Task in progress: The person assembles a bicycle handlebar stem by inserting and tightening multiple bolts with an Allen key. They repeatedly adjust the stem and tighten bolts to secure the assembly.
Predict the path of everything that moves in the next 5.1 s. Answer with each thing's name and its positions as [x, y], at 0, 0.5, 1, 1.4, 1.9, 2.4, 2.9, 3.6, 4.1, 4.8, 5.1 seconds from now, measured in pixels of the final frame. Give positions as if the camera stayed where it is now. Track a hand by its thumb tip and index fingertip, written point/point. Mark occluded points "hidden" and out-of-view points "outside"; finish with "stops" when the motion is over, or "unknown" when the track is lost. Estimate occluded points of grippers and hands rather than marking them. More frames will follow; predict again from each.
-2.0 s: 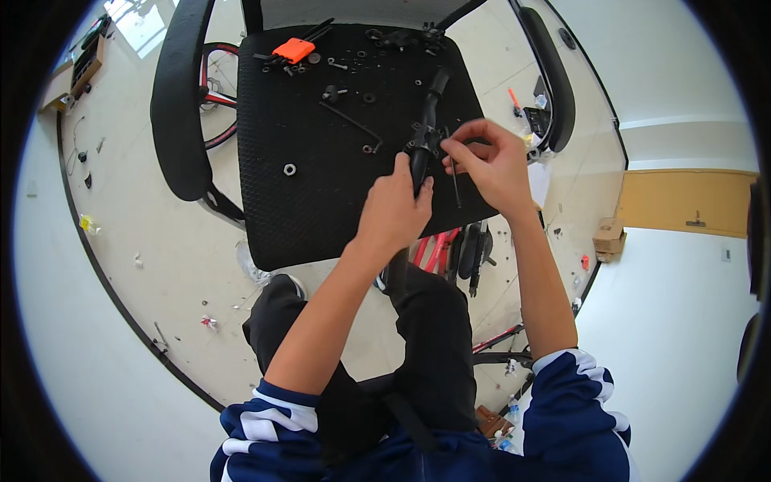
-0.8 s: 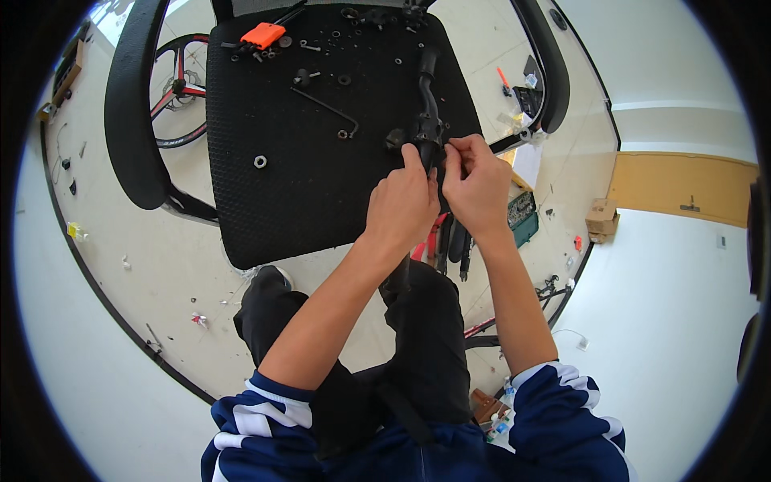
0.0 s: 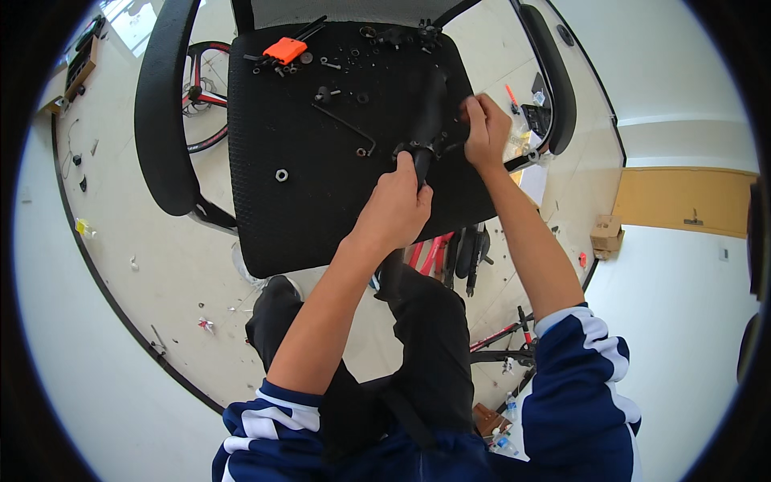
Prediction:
black handlebar with stem clamp: [423, 152] [428, 155] [423, 139] [380, 259] [435, 144] [432, 146] [431, 149] [432, 149] [433, 146] [396, 130] [393, 127]
black Allen key: [459, 140] [455, 147] [449, 156] [446, 138] [443, 117] [415, 122] [449, 125] [449, 163] [448, 180] [447, 200] [478, 173]
left hand: [423, 184]/[410, 175] [424, 193]/[406, 168] [430, 172]/[411, 170] [430, 177]/[417, 162] [438, 181]/[417, 177] [436, 180]/[414, 178] [436, 181]/[413, 179] [437, 185]/[416, 180] [437, 182]/[414, 180] [404, 156]/[391, 162] [399, 161]/[387, 162]
right hand: [461, 100]/[462, 106] [374, 76]/[375, 77] [440, 186]/[436, 179] [397, 126]/[379, 129] [461, 128]/[449, 126] [478, 134]/[467, 139] [475, 154]/[465, 152] [458, 154]/[460, 163] [473, 140]/[463, 156] [442, 173]/[442, 162] [401, 137]/[409, 131]

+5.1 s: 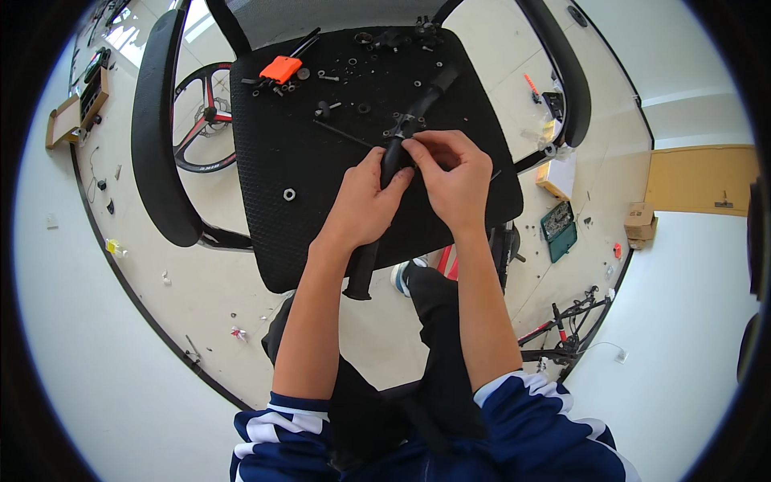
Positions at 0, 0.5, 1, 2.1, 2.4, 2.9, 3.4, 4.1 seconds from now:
black handlebar with stem clamp: [401, 135] [397, 147] [421, 143] [370, 136] [372, 138] [388, 147] [398, 151] [395, 147]
black Allen key: [494, 176] [471, 201] [459, 173] [433, 186] [465, 123] [455, 123] [464, 156] [456, 168]
left hand: [410, 171]/[399, 172] [399, 179]/[386, 188] [419, 157]/[422, 181] [357, 140]/[376, 165] [365, 141]/[376, 163] [385, 154]/[378, 160] [399, 159]/[390, 137] [396, 153]/[385, 134]
right hand: [409, 145]/[418, 138] [471, 177]/[483, 197] [444, 189]/[453, 200] [435, 166]/[430, 159] [474, 129]/[460, 127] [443, 133]/[431, 138] [448, 156]/[445, 152] [429, 166]/[432, 154]

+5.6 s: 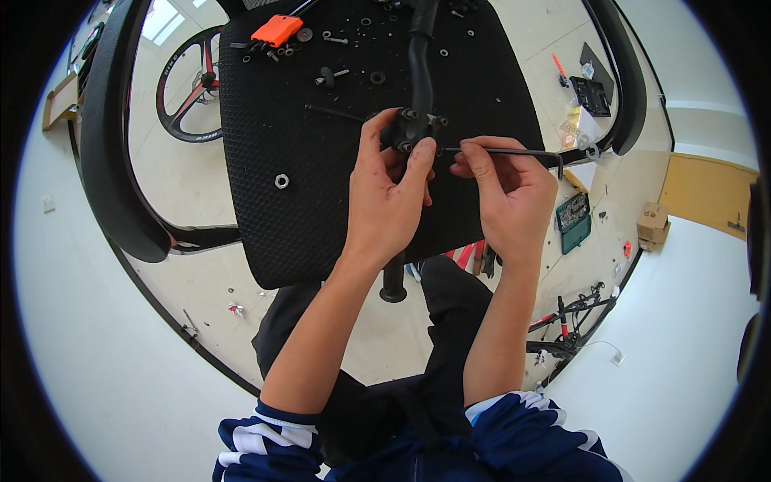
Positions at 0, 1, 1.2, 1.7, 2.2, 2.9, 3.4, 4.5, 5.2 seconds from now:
black Allen key: [506, 151] [491, 133] [495, 138] [498, 141] [498, 151] [488, 133] [507, 115] [489, 111] [493, 140]
right hand: [465, 150]/[463, 142] [450, 139]/[451, 127] [456, 140]/[459, 127] [449, 138]/[456, 120] [454, 147]/[453, 141] [451, 146]/[446, 118] [473, 112]/[472, 102] [470, 105]/[471, 94] [458, 104]/[455, 90]

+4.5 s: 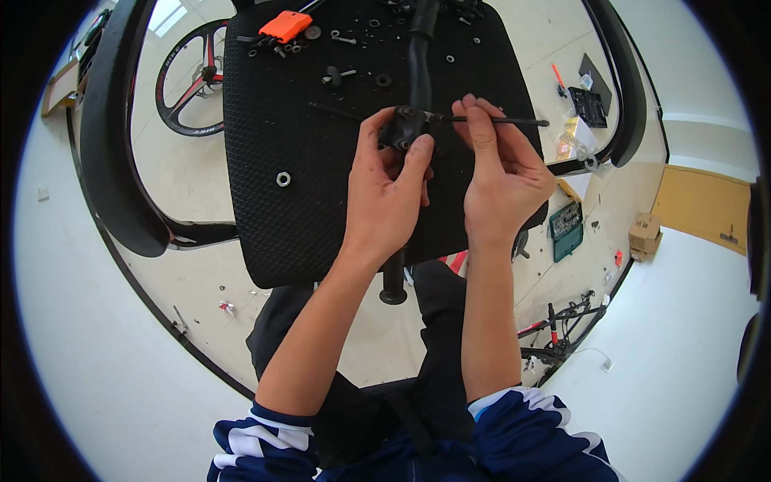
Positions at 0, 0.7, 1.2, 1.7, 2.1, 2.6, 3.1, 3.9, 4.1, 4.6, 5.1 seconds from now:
black handlebar with stem clamp: [416, 127] [418, 128] [405, 124] [401, 128] [413, 130] [410, 127] [406, 129] [410, 86] [414, 92] [391, 109] [396, 132]
black Allen key: [494, 119] [497, 148] [491, 152] [487, 124] [504, 117] [482, 101] [468, 100] [475, 94] [456, 111] [436, 112] [434, 105]
left hand: [427, 139]/[403, 116] [431, 144]/[407, 119] [415, 136]/[389, 112] [422, 141]/[388, 120] [420, 139]/[399, 122] [419, 136]/[400, 123] [412, 143]/[386, 125] [421, 132]/[431, 123] [424, 135]/[434, 116] [405, 138]/[410, 119] [402, 129]/[405, 107]
right hand: [476, 113]/[477, 102] [464, 111]/[461, 97] [514, 115]/[461, 137] [463, 114]/[459, 109] [476, 108]/[471, 110] [455, 107]/[452, 101] [442, 109]/[444, 101] [446, 113]/[448, 97] [443, 116]/[450, 109] [423, 123]/[415, 109] [424, 113]/[425, 99]

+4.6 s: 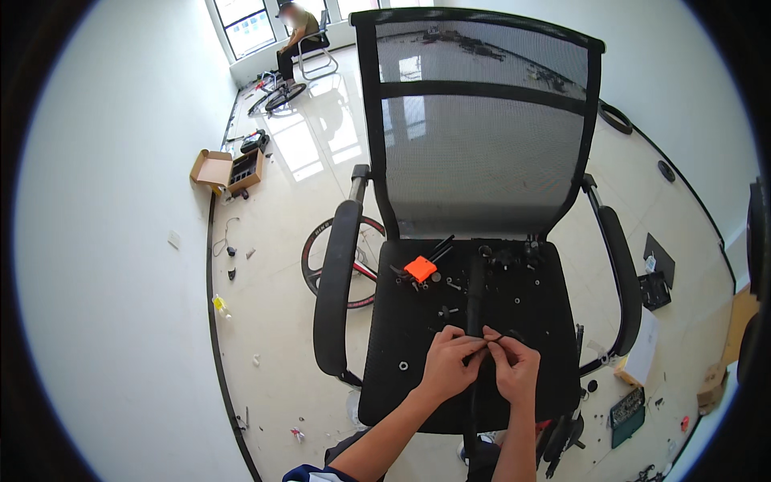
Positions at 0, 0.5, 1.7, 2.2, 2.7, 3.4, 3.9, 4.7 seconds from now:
black handlebar with stem clamp: [475, 334] [475, 348] [476, 353] [482, 355] [480, 354] [483, 358] [484, 363] [498, 355]
black Allen key: [500, 337] [496, 334] [515, 334] [508, 333] [506, 337] [499, 342] [512, 341] [531, 336]
left hand: [480, 352]/[485, 340] [479, 346]/[482, 334] [486, 350]/[489, 341] [473, 358]/[485, 337] [473, 354]/[481, 341] [484, 352]/[489, 340] [480, 353]/[481, 345] [497, 348]/[502, 338]
right hand: [491, 344]/[488, 335] [490, 339]/[492, 331] [512, 336]/[509, 328] [494, 341]/[494, 334] [490, 344]/[490, 338] [491, 346]/[493, 339] [493, 343]/[492, 335] [523, 328]/[521, 323]

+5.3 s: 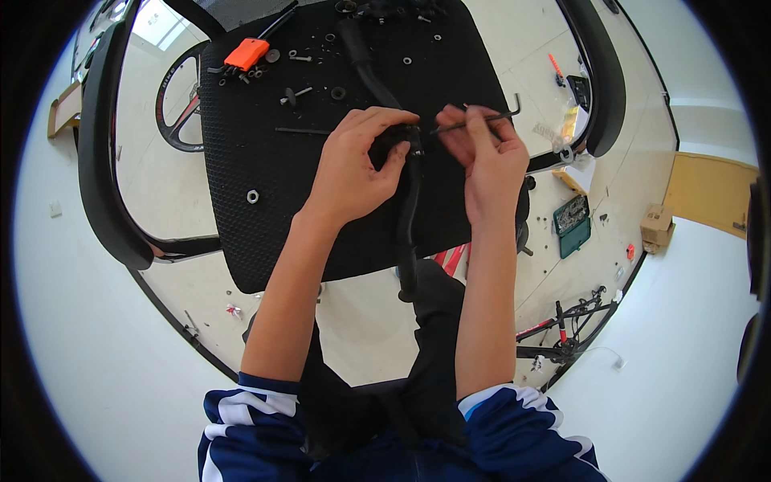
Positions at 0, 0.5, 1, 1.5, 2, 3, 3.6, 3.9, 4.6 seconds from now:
black Allen key: [477, 122] [465, 137] stops
left hand: [402, 148]/[412, 120] [415, 159]/[421, 131] [426, 152]/[429, 147] stops
right hand: [473, 111]/[465, 109] [458, 127]/[451, 125] [458, 136]/[458, 136] [459, 136]/[452, 129] [458, 134]/[454, 128] [460, 130]/[450, 122] [458, 135]/[452, 127] [452, 133]/[445, 130] [452, 134]/[445, 131]

